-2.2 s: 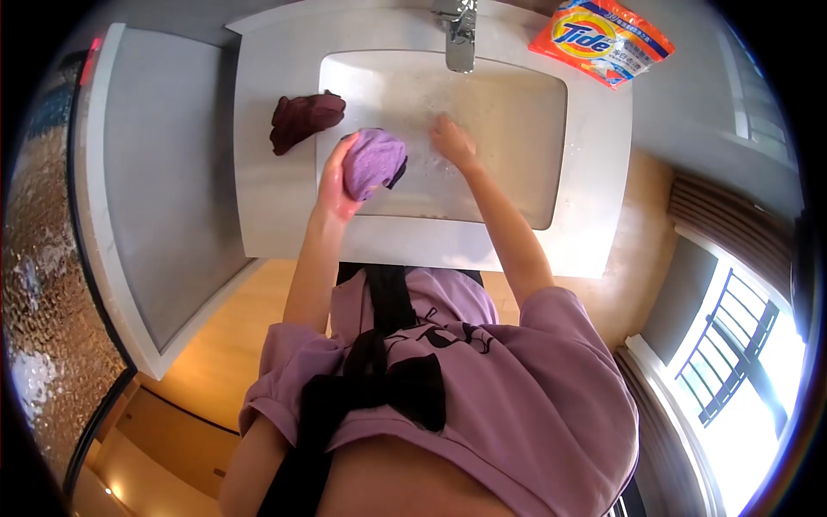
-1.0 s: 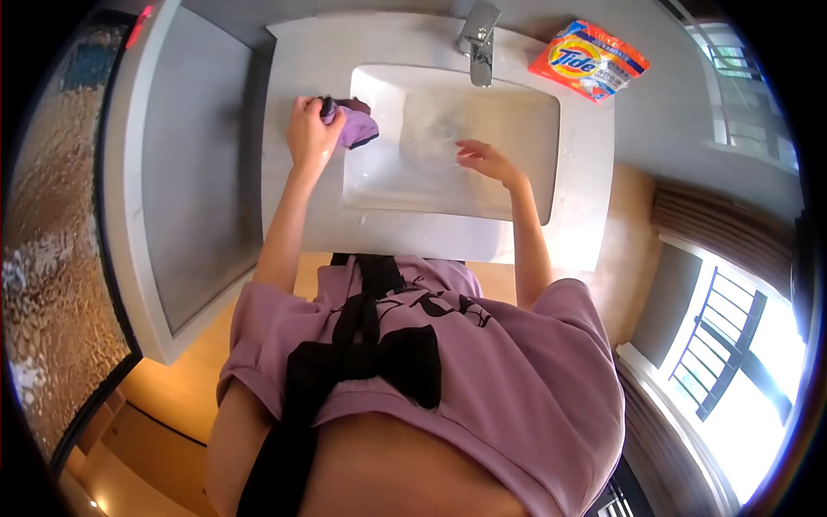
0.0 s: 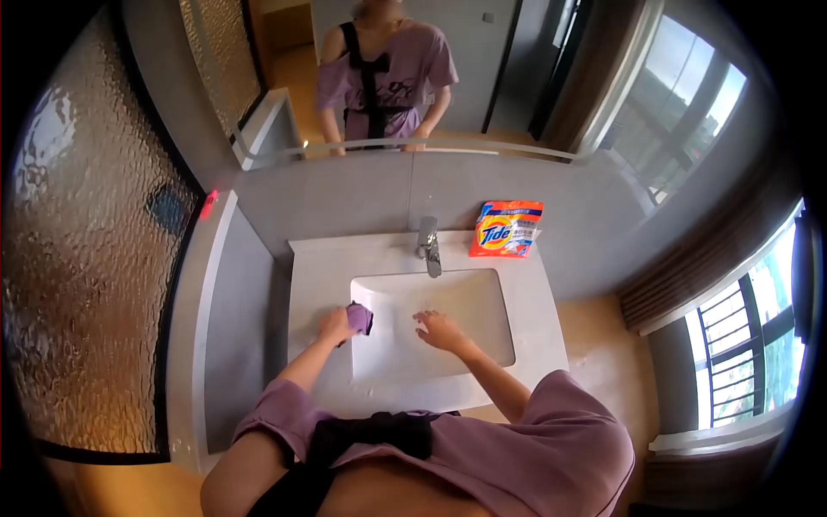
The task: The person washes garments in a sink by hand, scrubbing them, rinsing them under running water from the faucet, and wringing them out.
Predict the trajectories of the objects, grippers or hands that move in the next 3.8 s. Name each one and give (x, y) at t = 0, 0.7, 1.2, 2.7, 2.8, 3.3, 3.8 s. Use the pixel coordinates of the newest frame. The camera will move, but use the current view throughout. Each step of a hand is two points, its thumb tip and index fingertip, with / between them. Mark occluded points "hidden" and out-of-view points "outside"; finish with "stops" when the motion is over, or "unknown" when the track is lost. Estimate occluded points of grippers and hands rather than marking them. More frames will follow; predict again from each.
purple and dark gray garment: (358, 318) (401, 327) (420, 325) hidden hidden (425, 309) (419, 321)
left hand: (353, 331)/(342, 314) (420, 331)/(416, 331) (422, 304)/(420, 300) (422, 325)/(423, 305) (420, 326)/(418, 309) (420, 318)/(423, 329) (422, 335)/(416, 327)
right hand: (417, 336)/(415, 319) (422, 315)/(413, 302) (412, 321)/(415, 322) (418, 309)/(427, 311) (422, 304)/(427, 306) (432, 330)/(442, 297) (440, 317)/(432, 307)

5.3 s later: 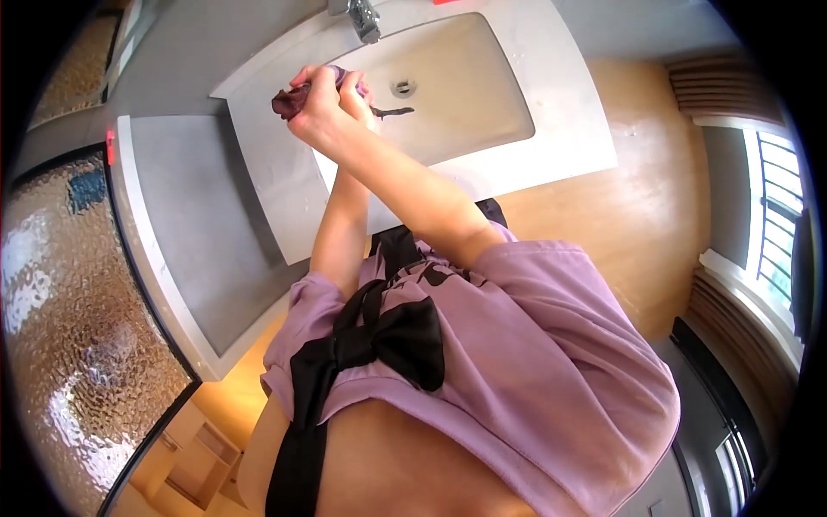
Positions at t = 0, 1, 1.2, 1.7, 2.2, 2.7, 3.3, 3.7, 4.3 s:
purple and dark gray garment: (339, 79) hidden hidden (317, 157) (270, 179) (256, 183) (268, 178) (274, 172) (321, 137)
maroon garment: (295, 100) (321, 89) (362, 104) (331, 161) (290, 165) (271, 168) (282, 166) (287, 162) (310, 146)
chrome faucet lever: outside outside outside (356, 14) hidden hidden hidden hidden hidden
left hand: (360, 79)/(355, 94) (349, 81)/(349, 81) (361, 106)/(351, 94) (317, 177)/(299, 162) (284, 189)/(271, 187) (272, 192)/(260, 193) (285, 188)/(272, 190) (291, 184)/(278, 185) (322, 142)/(316, 140)
right hand: (300, 79)/(306, 87) (327, 73)/(339, 82) (349, 85)/(354, 92) (357, 4)/(354, 15) outside (387, 44)/(375, 57) (387, 107)/(404, 116) (364, 65)/(356, 85) (419, 83)/(418, 93)

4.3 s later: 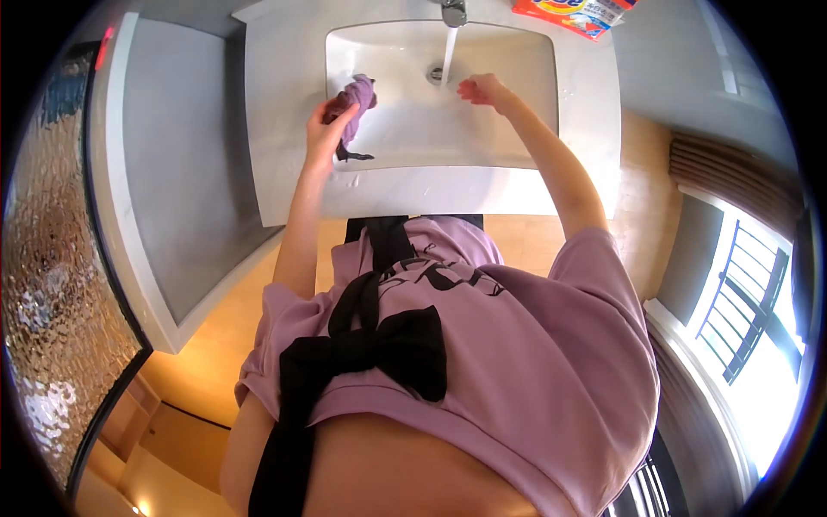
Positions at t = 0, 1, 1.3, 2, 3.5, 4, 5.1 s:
purple and dark gray garment: (357, 101) (468, 58) (473, 56) (501, 86) stops
maroon garment: (340, 106) (430, 79) (438, 80) (458, 97) (452, 61) (449, 86) (437, 75)
left hand: (357, 107)/(346, 101) (440, 57)/(434, 63) (441, 52)/(441, 65) (462, 54)/(457, 66) (424, 51)/(432, 51) (455, 59)/(463, 68) (424, 54)/(425, 64)
right hand: (465, 79)/(457, 87) (438, 82)/(439, 63) (437, 80)/(444, 62) (480, 86)/(468, 91) (490, 28)/(493, 39) (452, 46)/(458, 53) (479, 62)/(476, 66)

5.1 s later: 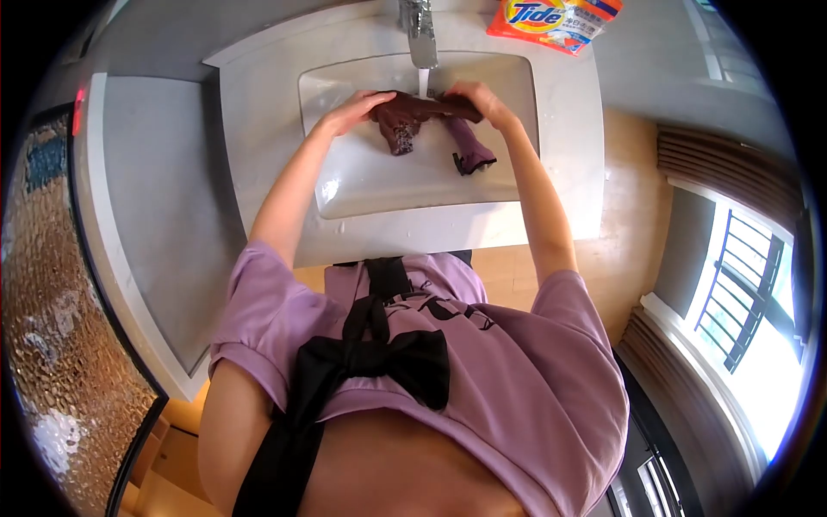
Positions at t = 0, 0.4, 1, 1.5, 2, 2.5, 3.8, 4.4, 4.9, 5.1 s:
purple and dark gray garment: (470, 147) (470, 147) (470, 147) (470, 147) (470, 147) (470, 147) (470, 147) (470, 147) (464, 146) (465, 113)
maroon garment: (411, 115) (423, 112) (420, 115) (417, 118) (430, 115) (421, 109) (413, 103) (406, 119) (431, 124) (431, 124)
left hand: (395, 95)/(398, 103) (409, 97)/(401, 117) (404, 99)/(422, 104) (417, 100)/(413, 99) (409, 126)/(418, 130) (402, 88)/(416, 97) (375, 77)/(378, 75) (392, 140)/(390, 123) (420, 59)/(434, 66) (409, 73)/(415, 80)
right hand: (452, 97)/(449, 100) (455, 78)/(455, 87) (396, 100)/(407, 111) (436, 105)/(440, 112) (443, 83)/(434, 88) (407, 98)/(416, 107) (468, 117)/(470, 93) (437, 120)/(433, 114) (466, 151)/(478, 130) (472, 129)/(480, 109)

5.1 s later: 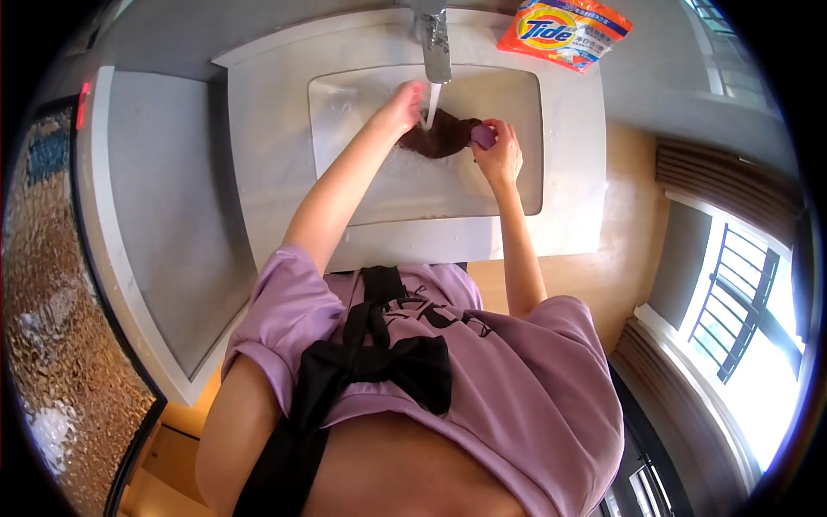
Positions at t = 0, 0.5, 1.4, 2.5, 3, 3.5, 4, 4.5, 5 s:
purple and dark gray garment: (482, 136) (407, 126) (436, 102) (408, 102) (468, 116) (496, 131) (459, 137) (430, 117) (433, 118)
maroon garment: (438, 136) (438, 136) hidden (398, 116) (414, 131) (389, 113) stops
left hand: (419, 85)/(425, 92) (433, 25)/outside (344, 155)/(349, 143) (408, 138)/(385, 107) (398, 131)/(387, 135) (412, 127)/(399, 95) (434, 136)/(419, 138) (423, 101)/(418, 101) (416, 118)/(405, 117)
right hand: (479, 144)/(488, 125) (406, 145)/(407, 122) (409, 114)/(417, 112) (412, 102)/(412, 101) (496, 117)/(478, 108) (510, 98)/(493, 88) (494, 92)/(484, 86) (438, 101)/(445, 93) (450, 113)/(457, 111)

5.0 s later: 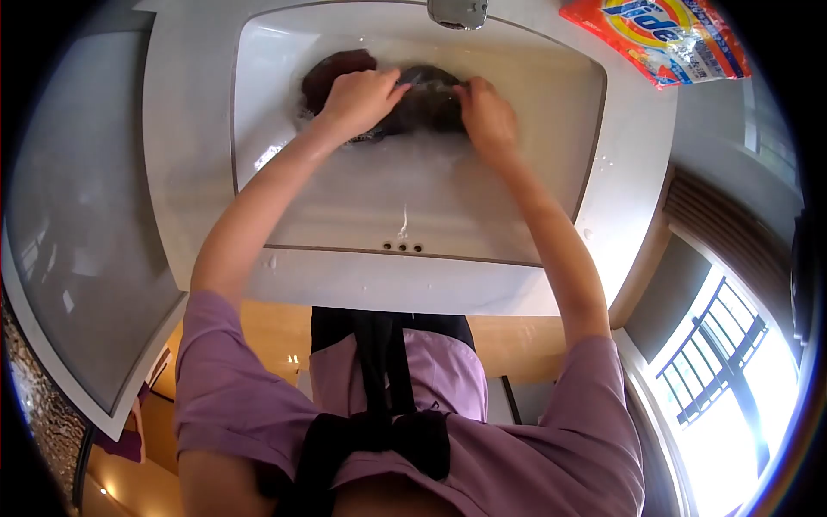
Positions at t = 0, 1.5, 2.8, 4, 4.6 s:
purple and dark gray garment: (424, 103) (443, 96) (429, 80) (433, 94) (392, 119)
left hand: (405, 89)/(389, 84) (401, 68)/(406, 81) (414, 83)/(403, 76) (414, 83)/(428, 95) (386, 119)/(386, 125)
right hand: (460, 89)/(471, 88) (477, 62)/(493, 62) (432, 85)/(461, 68) (439, 47)/(454, 51) (404, 114)/(413, 94)

